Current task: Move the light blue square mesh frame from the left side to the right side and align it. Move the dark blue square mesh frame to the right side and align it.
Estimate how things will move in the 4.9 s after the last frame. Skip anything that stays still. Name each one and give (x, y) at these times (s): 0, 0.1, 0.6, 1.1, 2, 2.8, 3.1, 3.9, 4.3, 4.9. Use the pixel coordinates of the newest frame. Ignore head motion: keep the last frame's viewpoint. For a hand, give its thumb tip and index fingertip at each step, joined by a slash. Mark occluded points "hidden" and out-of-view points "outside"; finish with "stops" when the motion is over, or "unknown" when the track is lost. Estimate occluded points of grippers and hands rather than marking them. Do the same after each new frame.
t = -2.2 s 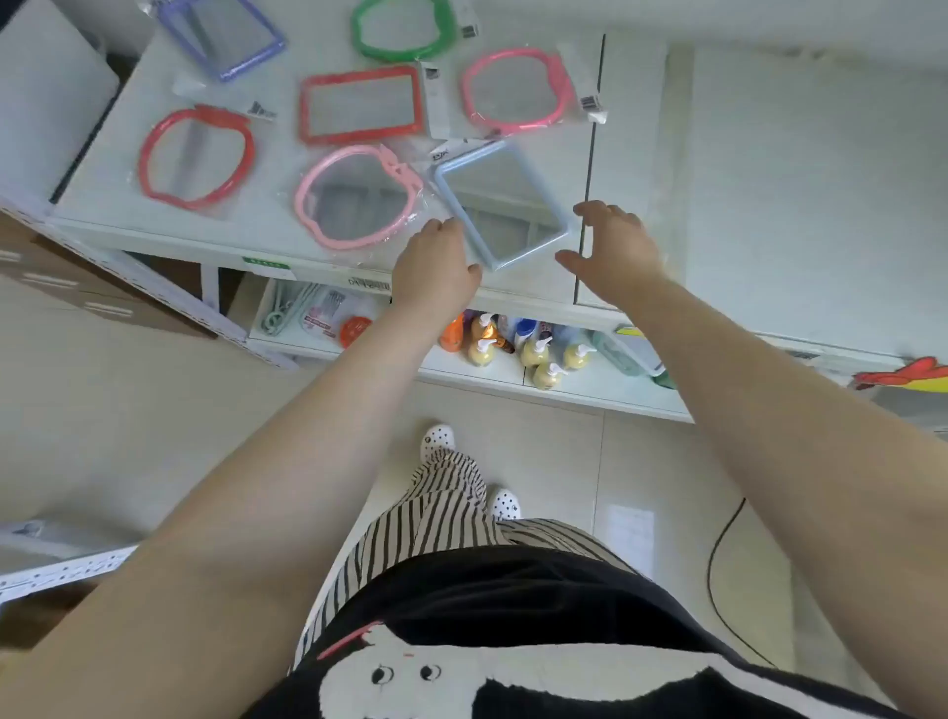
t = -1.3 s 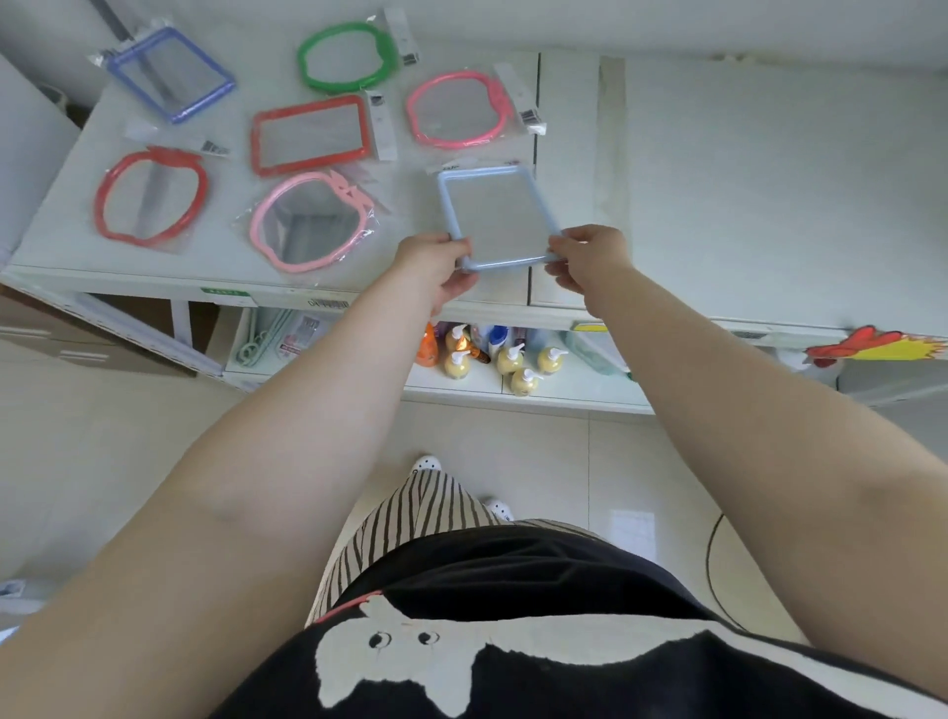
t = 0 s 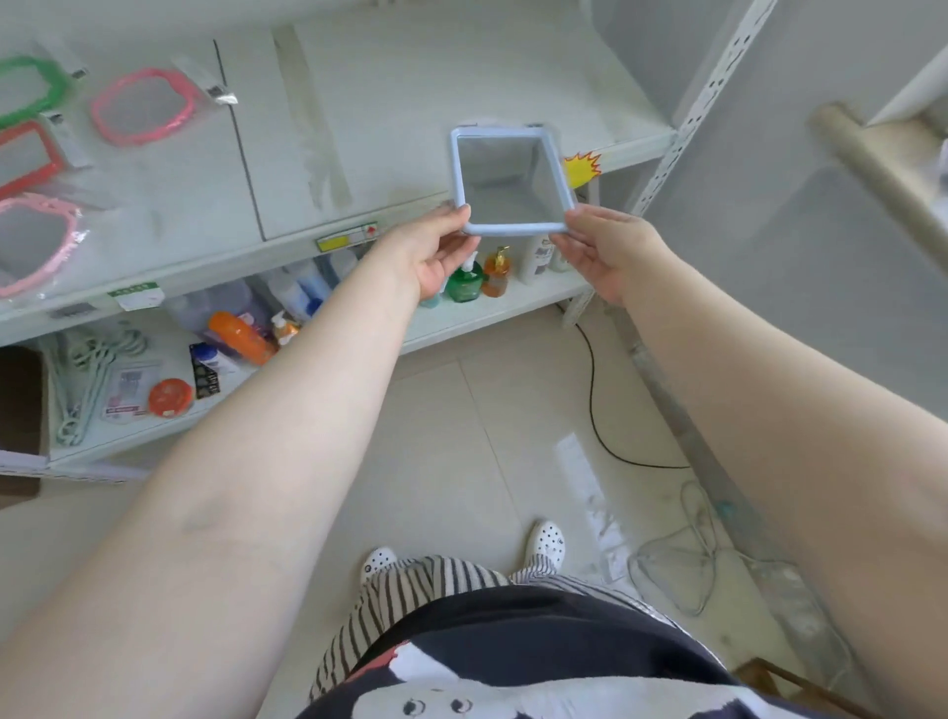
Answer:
light blue rectangular frame: (512, 181) (542, 181) (559, 111) (565, 20) (543, 21) (530, 32) (534, 24) (524, 33) (525, 33) (526, 22)
left hand: (470, 215)/(465, 214) (507, 215)/(502, 214) (532, 139)/(530, 136) (545, 41)/(536, 39) (540, 31)/(523, 31) (523, 43)/(504, 41) (531, 27)/(511, 29) (521, 45)/(503, 35) (518, 41)/(499, 32) (459, 102)/(445, 75)
right hand: (563, 216)/(566, 213) (599, 211)/(599, 209) (616, 131)/(615, 132) (615, 31)/(624, 28) (586, 20)/(585, 17) (571, 33)/(582, 31) (578, 21)/(590, 25) (570, 37)/(574, 30) (575, 25)/(582, 21) (506, 82)/(490, 66)

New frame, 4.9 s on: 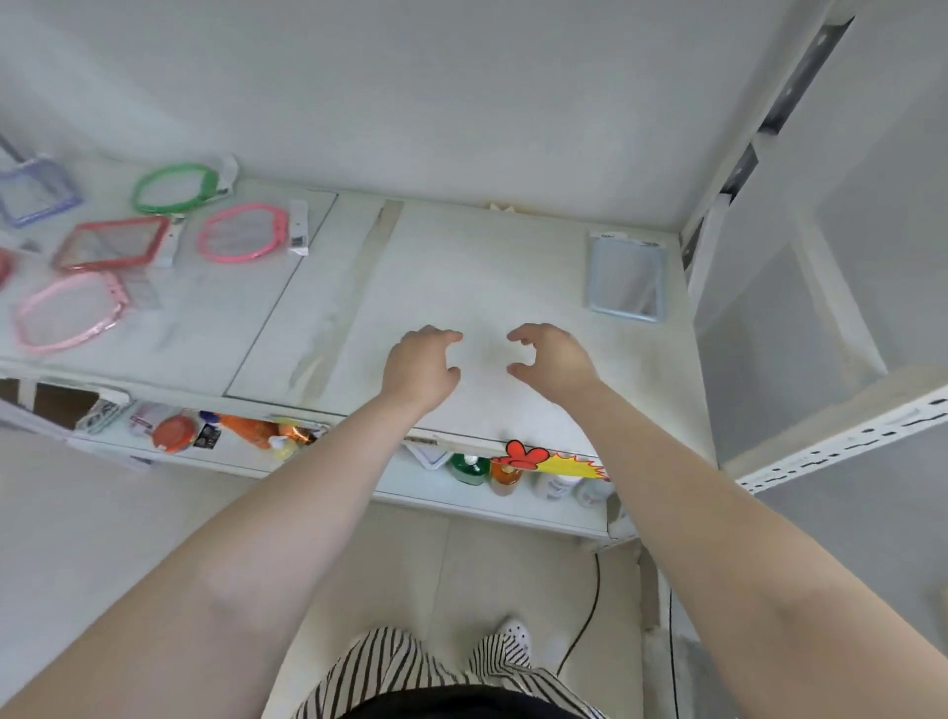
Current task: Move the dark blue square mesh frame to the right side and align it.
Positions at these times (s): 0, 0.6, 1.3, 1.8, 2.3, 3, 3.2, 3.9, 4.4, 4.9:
dark blue rectangular frame: (33, 193) (33, 193) (33, 193) (33, 193) (33, 193) (33, 193) (33, 193) outside outside outside
left hand: (451, 364)/(457, 330) (32, 499)/(62, 468) outside outside outside outside outside outside outside outside
right hand: (511, 365)/(509, 337) (124, 486)/(136, 454) outside outside outside outside (6, 194)/(31, 180) (20, 197)/(16, 194) outside outside

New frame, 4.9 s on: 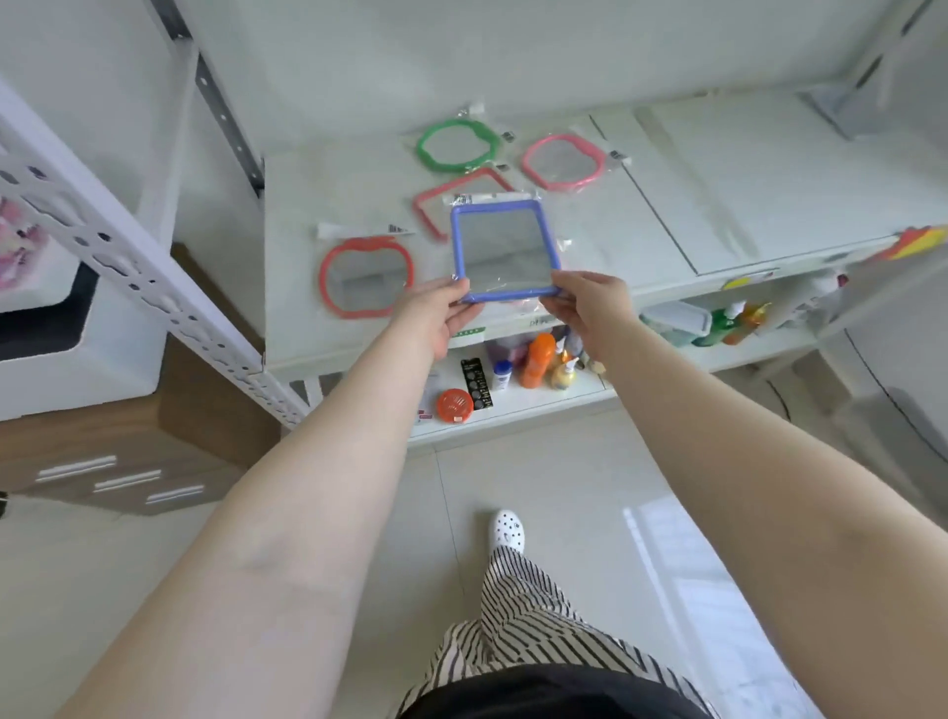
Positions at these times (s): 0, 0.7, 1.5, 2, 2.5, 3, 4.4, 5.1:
dark blue rectangular frame: (505, 249) (821, 328) outside outside outside (924, 93) (804, 120) (788, 127)
left hand: (471, 287)/(466, 285) (775, 354)/(767, 345) outside/(932, 275) outside outside (923, 109)/(904, 110) (807, 137)/(789, 133) (830, 140)/(794, 118)
right hand: (553, 279)/(555, 283) (873, 381)/(867, 380) outside outside outside outside (866, 122)/(857, 122) (867, 130)/(889, 115)

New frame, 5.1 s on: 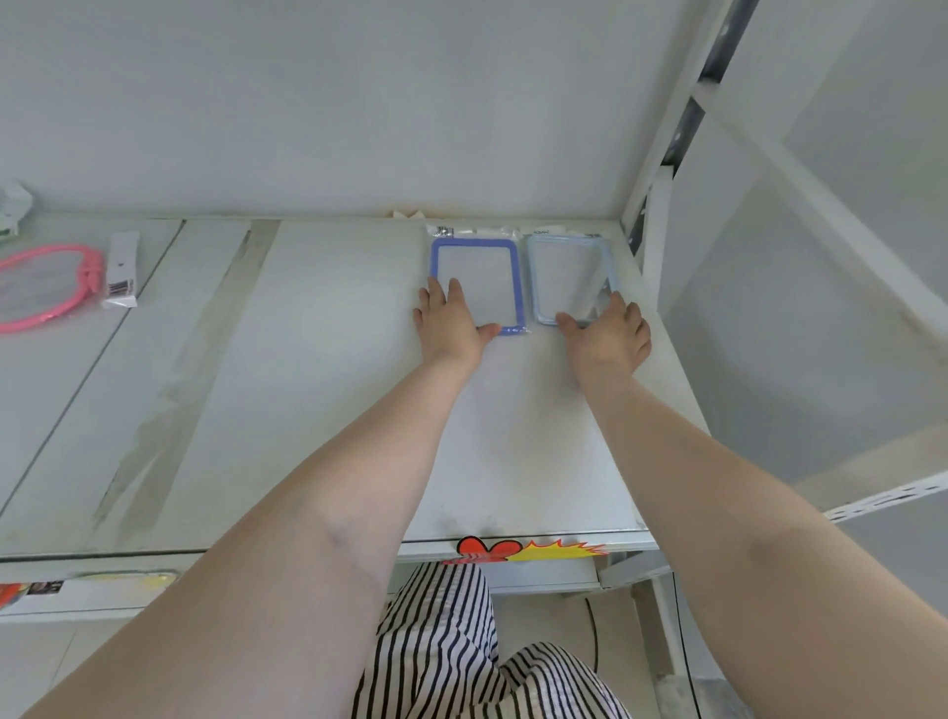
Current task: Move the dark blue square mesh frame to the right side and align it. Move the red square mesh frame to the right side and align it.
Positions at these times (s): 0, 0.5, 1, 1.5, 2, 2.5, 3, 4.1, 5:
left hand: (494, 321)/(446, 277) (494, 315)/(443, 272) (494, 315)/(446, 274) (486, 307)/(446, 264) (284, 451)/(288, 383) outside outside outside outside
right hand: (563, 314)/(618, 296) (565, 305)/(622, 295) (566, 310)/(625, 299) (568, 305)/(623, 287) (398, 427)/(400, 379) outside outside outside outside

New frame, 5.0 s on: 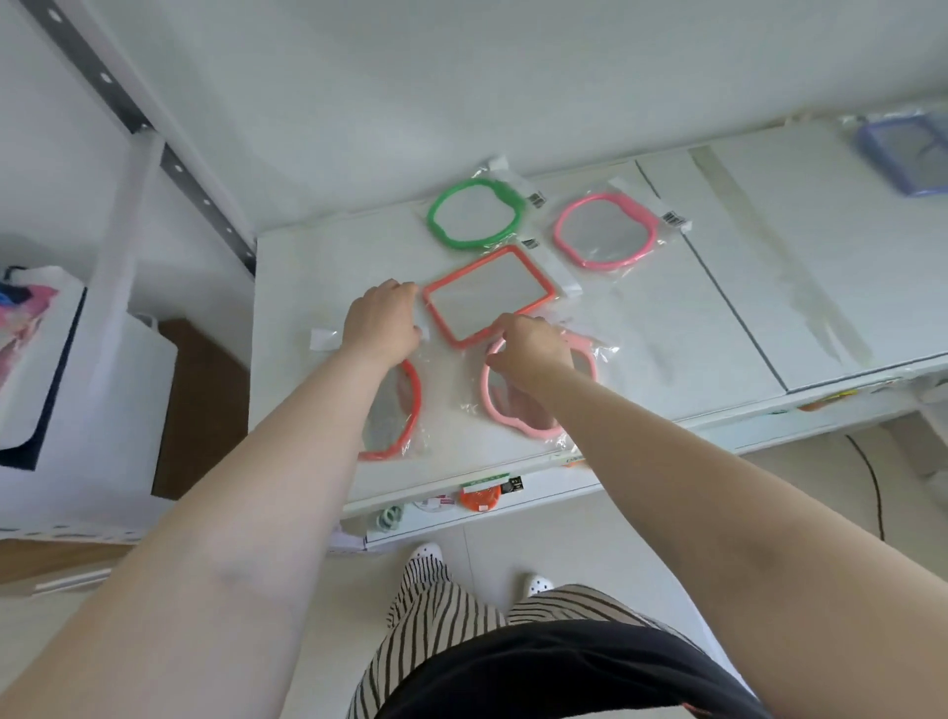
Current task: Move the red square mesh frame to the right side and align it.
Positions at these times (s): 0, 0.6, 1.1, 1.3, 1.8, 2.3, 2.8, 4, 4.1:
red rectangular frame: (489, 295) (485, 297) (428, 271) (429, 278) (587, 352) (839, 501) outside outside outside
left hand: (411, 326)/(411, 291) (435, 296)/(428, 294) (378, 297)/(376, 292) (389, 313)/(389, 306) (539, 398)/(535, 378) (775, 519)/(774, 525) outside outside outside
right hand: (499, 353)/(498, 335) (501, 325)/(515, 323) (475, 306)/(474, 330) (486, 306)/(480, 320) (649, 403)/(646, 414) (913, 548)/(926, 573) outside outside outside

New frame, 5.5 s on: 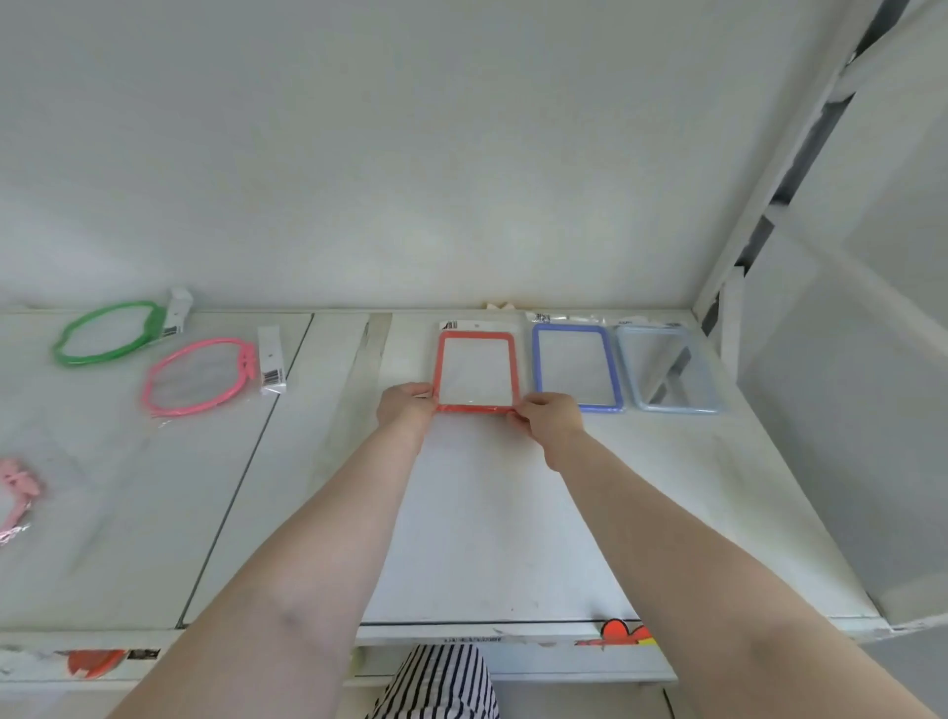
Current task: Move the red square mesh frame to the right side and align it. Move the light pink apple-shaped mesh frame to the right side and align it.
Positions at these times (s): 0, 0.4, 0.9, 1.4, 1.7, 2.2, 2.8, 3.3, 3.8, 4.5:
left hand: (438, 397)/(431, 387) (478, 396)/(451, 363) (500, 393)/(460, 361) (527, 388)/(507, 349) (539, 401)/(527, 363) (542, 399)/(529, 362) (381, 509)/(387, 458) (90, 645)/(141, 560) outside outside
right hand: (517, 408)/(517, 406) (578, 389)/(588, 373) (559, 396)/(584, 387) (637, 388)/(658, 369) (640, 401)/(646, 391) (640, 397)/(655, 378) (476, 478)/(476, 439) (231, 596)/(238, 537) outside outside

